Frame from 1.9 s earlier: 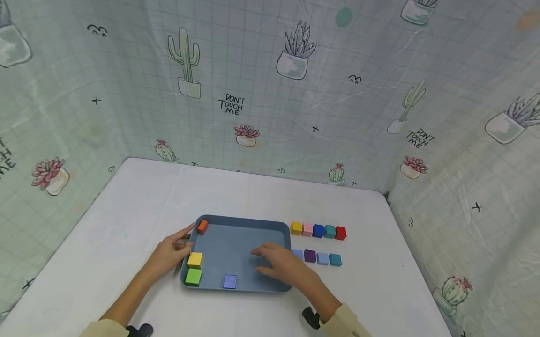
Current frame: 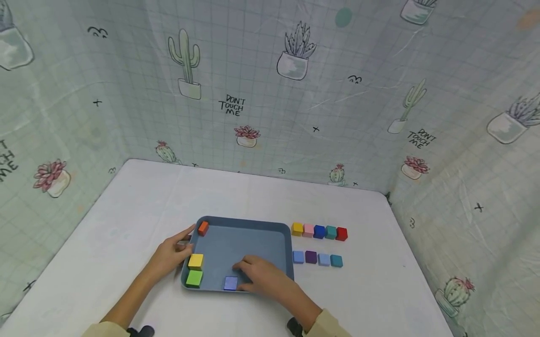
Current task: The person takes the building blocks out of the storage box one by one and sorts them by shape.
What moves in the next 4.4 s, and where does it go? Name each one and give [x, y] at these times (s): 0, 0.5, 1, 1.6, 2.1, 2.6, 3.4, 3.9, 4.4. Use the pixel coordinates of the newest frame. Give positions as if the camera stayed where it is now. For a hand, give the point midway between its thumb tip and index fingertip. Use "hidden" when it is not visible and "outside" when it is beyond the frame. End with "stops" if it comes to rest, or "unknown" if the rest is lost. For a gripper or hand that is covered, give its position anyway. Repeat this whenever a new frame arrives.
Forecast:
blue square block: [230, 284] [230, 284] [230, 282] [230, 281] [231, 279] [235, 278] [243, 272] [248, 270] [253, 267]
right hand: [233, 281] [232, 281] [230, 283] [231, 282] [233, 280] [236, 279] [244, 274] [250, 271] [255, 267]

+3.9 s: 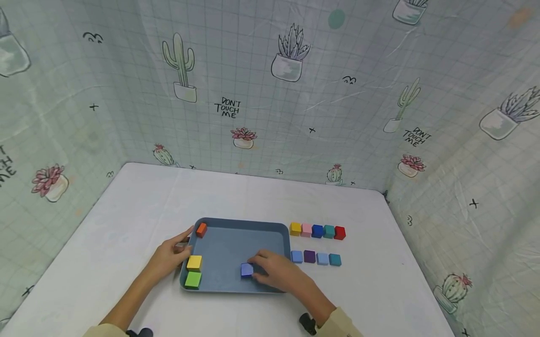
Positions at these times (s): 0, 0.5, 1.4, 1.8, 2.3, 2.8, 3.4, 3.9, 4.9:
blue square block: [246, 271] [251, 267] [264, 263] [272, 256] [276, 255] [286, 255] [300, 251] [314, 248] [337, 249]
right hand: [248, 271] [253, 268] [266, 264] [274, 259] [278, 258] [288, 258] [302, 255] [316, 252] [339, 253]

